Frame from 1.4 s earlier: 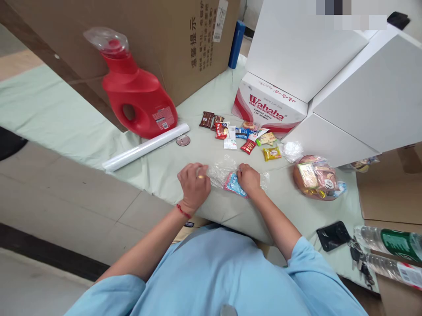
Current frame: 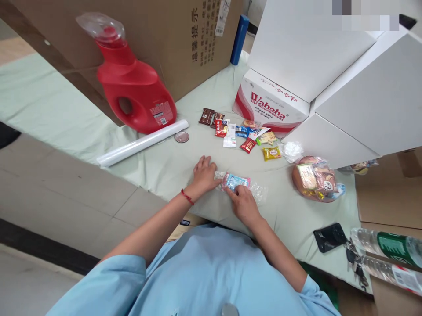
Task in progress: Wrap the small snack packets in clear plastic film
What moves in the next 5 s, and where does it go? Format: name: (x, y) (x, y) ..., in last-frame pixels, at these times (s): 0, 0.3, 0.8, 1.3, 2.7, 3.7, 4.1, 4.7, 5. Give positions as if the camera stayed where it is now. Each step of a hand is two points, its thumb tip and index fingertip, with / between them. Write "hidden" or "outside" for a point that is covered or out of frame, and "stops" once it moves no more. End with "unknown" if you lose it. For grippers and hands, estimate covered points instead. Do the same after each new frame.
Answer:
pink and blue snack packet: (237, 183) (239, 184) (238, 184) (234, 181) (253, 211) (326, 164) (325, 162) (319, 167) (319, 168)
clear plastic film sheet: (240, 184) (244, 186) (246, 187) (238, 182) (253, 210) (326, 164) (325, 162) (319, 167) (319, 168)
left hand: (219, 176)/(215, 170) (226, 181)/(228, 179) (239, 199)/(244, 190) (239, 201)/(244, 192) (253, 213)/(251, 206) (221, 197)/(225, 194) stops
right hand: (235, 198)/(224, 188) (233, 202)/(225, 192) (258, 188)/(258, 181) (244, 178)/(244, 180) (261, 211)/(257, 201) (327, 161)/(328, 168) (327, 163)/(326, 163) (327, 175)/(318, 168) (322, 175)/(318, 173)

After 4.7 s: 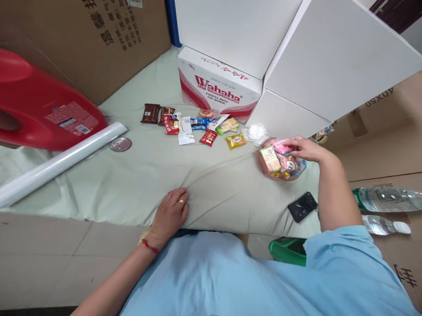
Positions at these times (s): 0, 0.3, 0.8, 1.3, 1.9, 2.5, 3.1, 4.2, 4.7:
pink and blue snack packet: (282, 146) (282, 147) (287, 146) (306, 153) (328, 143) (328, 131) (327, 132) hidden hidden
clear plastic film sheet: (282, 146) (282, 147) (287, 146) (306, 153) (328, 143) (328, 131) (327, 132) hidden hidden
film-covered bowl of snacks: (282, 161) (282, 161) (281, 159) (300, 166) (319, 154) (320, 144) (320, 146) (320, 141) (320, 139)
right hand: (290, 152)/(282, 146) (285, 153)/(283, 151) (273, 172)/(275, 171) (290, 180)/(291, 181) (308, 164)/(309, 163) (311, 154)/(312, 153) (313, 140)/(313, 137) unknown

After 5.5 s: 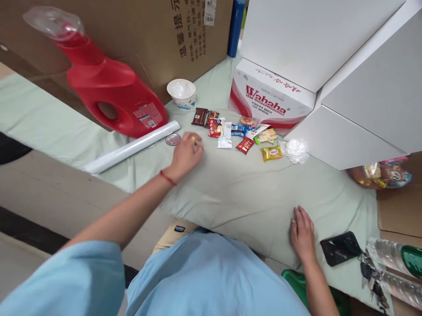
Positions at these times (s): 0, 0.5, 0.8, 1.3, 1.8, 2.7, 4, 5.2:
white paper bowl: (182, 93) (184, 97) (232, 168) (243, 205) (238, 214) (236, 207) (415, 159) (420, 161)
crumpled plastic film wad: (181, 90) (184, 93) (233, 167) (242, 200) (244, 210) (290, 141) stops
left hand: (200, 145)/(202, 140) (187, 108)/(185, 109) (216, 180)/(223, 179) (223, 216)/(237, 208) (223, 218)/(232, 208) (221, 223)/(231, 224) (205, 202)/(209, 199) (203, 205)/(211, 200)
right hand: (293, 221)/(293, 209) (293, 223)/(293, 210) (300, 214)/(300, 205) (242, 202)/(236, 194) (250, 216)/(244, 205) (298, 151)/(301, 146) (402, 169)/(395, 173) (291, 143)/(290, 142)

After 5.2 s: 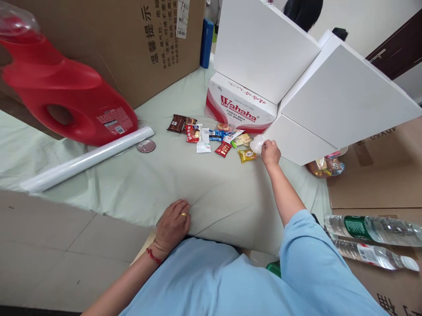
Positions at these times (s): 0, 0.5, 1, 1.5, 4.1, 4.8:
clear plastic film sheet: (262, 145) (278, 181) (245, 199) (241, 203) (224, 201) (226, 206)
left hand: (185, 212)/(193, 206) (190, 205)/(195, 205) (238, 201)/(236, 202) (238, 210)/(232, 204) (200, 186)/(195, 187) (211, 185)/(210, 189)
right hand: (263, 145)/(262, 145) (275, 186)/(277, 187) (247, 205)/(247, 207) (245, 207)/(245, 211) (247, 199)/(246, 199) (251, 211)/(251, 203)

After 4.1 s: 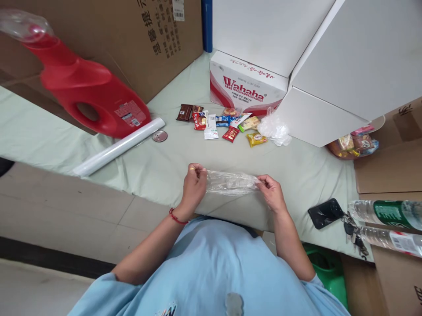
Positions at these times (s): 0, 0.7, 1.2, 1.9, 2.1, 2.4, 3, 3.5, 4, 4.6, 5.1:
clear plastic film sheet: (231, 183) (233, 188) (239, 187) (241, 185) (243, 184) (234, 178) (234, 182) (229, 179) (229, 180) (237, 182) (230, 182)
left hand: (206, 168)/(201, 169) (217, 168)/(217, 171) (226, 175)/(224, 182) unknown
right hand: (254, 181)/(254, 181) (258, 191)/(259, 185) (266, 189)/(264, 187) (274, 184)/(272, 176) (256, 188)/(254, 183) (260, 184)/(261, 185) (278, 178)/(275, 178) (255, 174)/(255, 176) (245, 173)/(248, 174) (260, 152)/(255, 151) (250, 169)/(245, 167)

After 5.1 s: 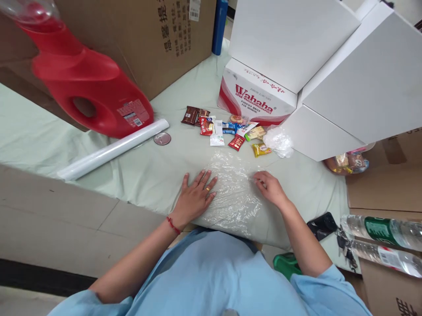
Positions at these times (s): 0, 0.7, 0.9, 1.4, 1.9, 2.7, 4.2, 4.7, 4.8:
green cracker packet: (255, 133) (252, 132) (245, 183) (232, 202) (232, 202) (232, 202) (223, 203) stops
blue snack packet: hidden hidden hidden hidden hidden (242, 127) (229, 202) (232, 202) (228, 203)
right hand: (256, 180)/(250, 178) (256, 133)/(253, 127) (241, 174)/(231, 169) (255, 173)/(255, 156) (296, 144)/(300, 141) (241, 130)/(241, 127) (228, 213)/(225, 190) (236, 211)/(231, 193) (234, 212)/(229, 194)

